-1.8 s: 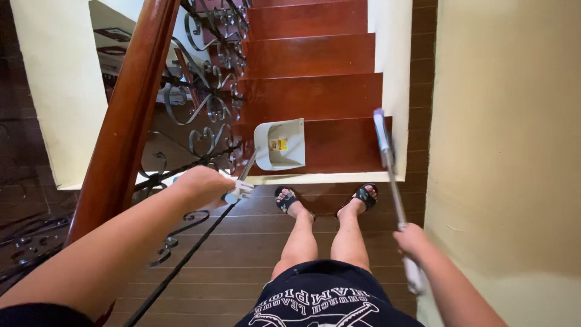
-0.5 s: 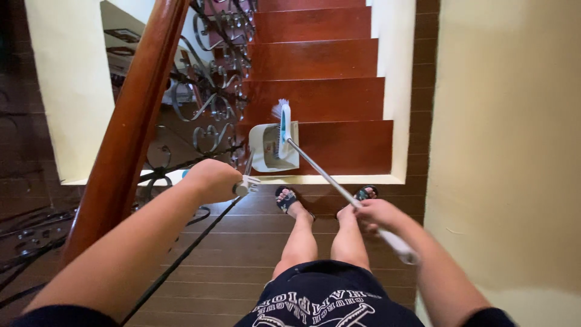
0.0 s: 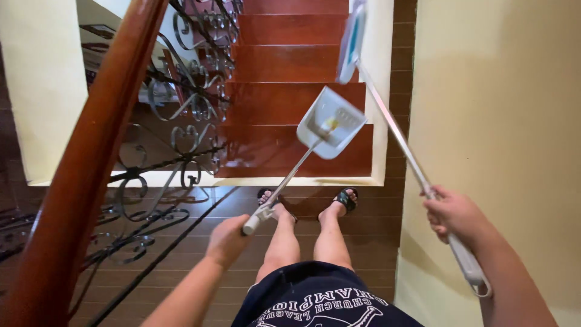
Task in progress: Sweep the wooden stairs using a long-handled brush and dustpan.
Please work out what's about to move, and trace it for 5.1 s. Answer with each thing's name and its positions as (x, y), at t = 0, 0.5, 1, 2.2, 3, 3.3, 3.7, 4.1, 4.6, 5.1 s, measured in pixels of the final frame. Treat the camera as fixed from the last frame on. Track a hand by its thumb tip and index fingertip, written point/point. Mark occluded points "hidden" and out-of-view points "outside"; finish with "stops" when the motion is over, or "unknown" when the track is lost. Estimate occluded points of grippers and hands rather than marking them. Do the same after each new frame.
long-handled grey dustpan: (326, 130) (331, 110) (259, 72) (268, 89) (257, 95) (237, 86) (236, 87) (246, 91) (259, 91) (247, 87)
long-handled white and teal brush: (399, 138) (420, 137) (316, 195) (380, 197) (376, 179) (348, 163) (267, 189) (387, 160) (387, 196) (365, 147)
left hand: (253, 228)/(249, 227) (279, 217)/(277, 213) (228, 199)/(224, 200) (220, 199)/(215, 197) (211, 199)/(208, 201) (199, 195)/(197, 195) (198, 196)/(197, 195) (202, 201)/(199, 197) (204, 192)/(203, 193) (189, 189)/(191, 190)
right hand: (422, 201)/(420, 199) (445, 208)/(438, 202) (343, 229)/(343, 234) (423, 226)/(429, 232) (407, 203)/(417, 212) (365, 201)/(369, 204) (292, 209)/(298, 216) (407, 190)/(414, 196) (411, 221)/(419, 225) (388, 195)/(393, 202)

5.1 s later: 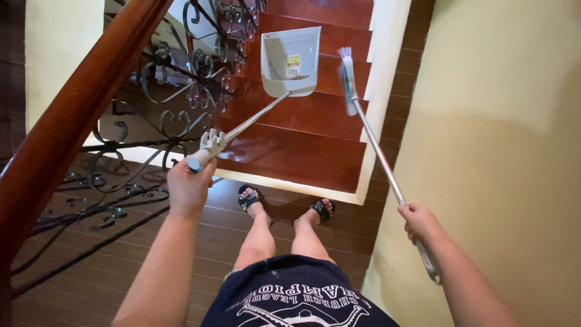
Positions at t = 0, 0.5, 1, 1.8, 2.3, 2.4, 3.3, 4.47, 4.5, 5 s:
long-handled grey dustpan: (290, 73) (281, 69) (237, 72) (229, 77) (232, 87) (230, 84) (232, 106) (240, 145) stops
long-handled white and teal brush: (382, 159) (379, 167) (334, 184) (242, 177) (288, 205) (273, 206) (340, 205) (347, 194) (340, 198) (353, 204)
left hand: (215, 159)/(215, 163) (197, 144)/(197, 149) (157, 157)/(152, 152) (144, 192)/(147, 191) (150, 181)/(152, 182) (149, 180)/(151, 178) (167, 163)/(162, 159) (185, 178)/(178, 170) (185, 179)/(179, 171) (183, 183)/(176, 176)
right hand: (400, 208)/(404, 217) (403, 222)/(409, 229) (363, 231)/(354, 234) (259, 202)/(260, 209) (300, 247)/(300, 251) (285, 240)/(282, 243) (355, 255)/(355, 252) (339, 228)/(341, 233) (336, 228)/(338, 234) (347, 236)/(349, 241)

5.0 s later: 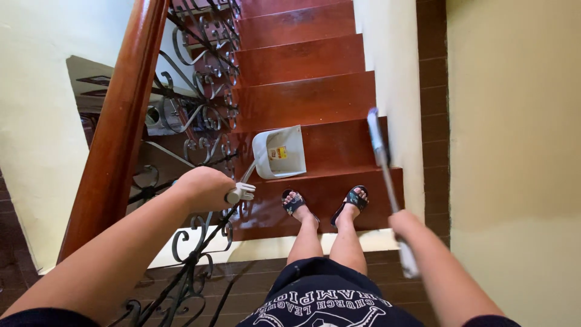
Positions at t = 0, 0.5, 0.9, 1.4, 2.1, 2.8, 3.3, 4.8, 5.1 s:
long-handled grey dustpan: (273, 154) (266, 159) (266, 159) (266, 161) (258, 161) (250, 156) (251, 160) (239, 83) (224, 62)
long-handled white and teal brush: (389, 187) (326, 192) (394, 184) (335, 195) (336, 198) (376, 193) (332, 183) (350, 182) (282, 192)
left hand: (230, 203)/(222, 198) (232, 199)/(223, 196) (232, 194)/(221, 192) (229, 193)/(220, 190) (226, 198)/(216, 193) (218, 196)/(207, 191) (221, 197)/(210, 192) (243, 215)/(239, 205) (221, 218)/(225, 208)
right hand: (394, 220)/(397, 225) (341, 226)/(338, 229) (403, 217)/(408, 219) (353, 229)/(352, 230) (335, 227)/(339, 231) (373, 232)/(380, 236) (365, 215)/(365, 216) (379, 219)/(386, 221) (306, 209)/(312, 217)

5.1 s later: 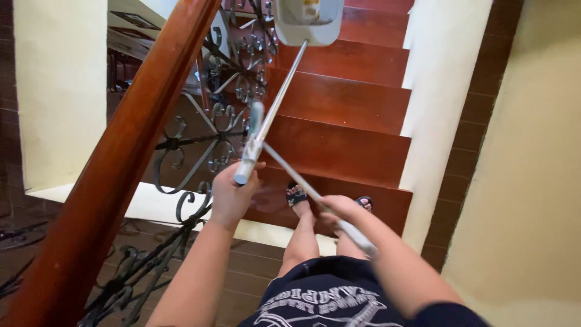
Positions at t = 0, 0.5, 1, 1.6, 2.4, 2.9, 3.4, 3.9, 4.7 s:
long-handled grey dustpan: (308, 24) (313, 27) (311, 26) (295, 30) (286, 24) (283, 37) (270, 24) (276, 27) (302, 31)
long-handled white and teal brush: (299, 179) (382, 192) (403, 168) (416, 157) (383, 149) (389, 136) (293, 159) (373, 164) (398, 170)
left hand: (254, 172)/(259, 164) (253, 161)/(255, 167) (257, 163)/(257, 166) (250, 155)/(248, 160) (236, 163)/(237, 164) (232, 166)/(231, 166) (219, 165)/(221, 164) (217, 162)/(218, 163) (214, 157)/(217, 156)
right hand: (318, 200)/(322, 210) (406, 215)/(415, 222) (433, 188)/(441, 194) (442, 178)/(453, 182) (404, 182)/(412, 187) (402, 153)/(412, 160) (312, 170)/(320, 177) (400, 185)/(408, 193) (419, 197)/(427, 203)

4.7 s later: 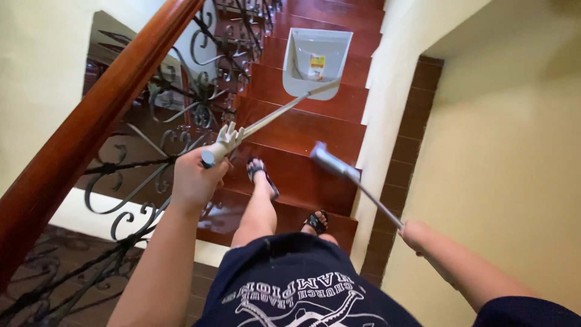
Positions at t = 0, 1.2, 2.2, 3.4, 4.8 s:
long-handled grey dustpan: (313, 73) (265, 68) (268, 92) (266, 138) (254, 139)
long-handled white and teal brush: (379, 205) (248, 193) (283, 210) (357, 229) (294, 205)
left hand: (226, 163)/(227, 162) (188, 150)/(190, 149) (192, 144)/(192, 143) (189, 161)/(187, 158) (199, 160)/(197, 157)
right hand: (398, 231)/(405, 238) (251, 215)/(254, 225) (289, 237)/(287, 242) (353, 257)/(356, 262) (295, 232)/(297, 238)

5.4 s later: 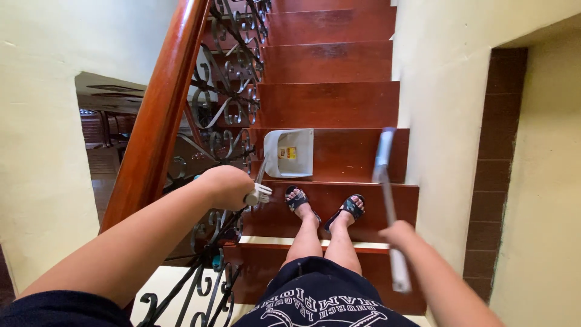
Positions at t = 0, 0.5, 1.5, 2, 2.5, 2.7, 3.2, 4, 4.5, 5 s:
long-handled grey dustpan: (282, 154) (281, 156) (276, 156) (268, 156) (270, 164) (301, 152) (347, 119) (316, 82) (323, 58) (332, 63)
long-handled white and teal brush: (389, 202) (354, 206) (352, 206) (373, 199) (344, 186) (378, 172) (440, 154) (368, 187) (373, 193) (422, 172)
left hand: (240, 202)/(236, 199) (235, 203)/(231, 201) (235, 202)/(230, 199) (237, 203)/(233, 200) (243, 205)/(236, 202) (254, 214)/(248, 213) (320, 236)/(316, 232) (293, 208)/(291, 210) (276, 200)/(275, 206) (282, 196)/(280, 200)
right hand: (381, 235)/(388, 238) (371, 231)/(369, 234) (369, 238)/(366, 234) (357, 231)/(364, 233) (368, 212)/(363, 213) (401, 212)/(395, 202) (453, 191)/(456, 191) (389, 201)/(391, 214) (399, 213)/(404, 219) (444, 189)/(447, 186)

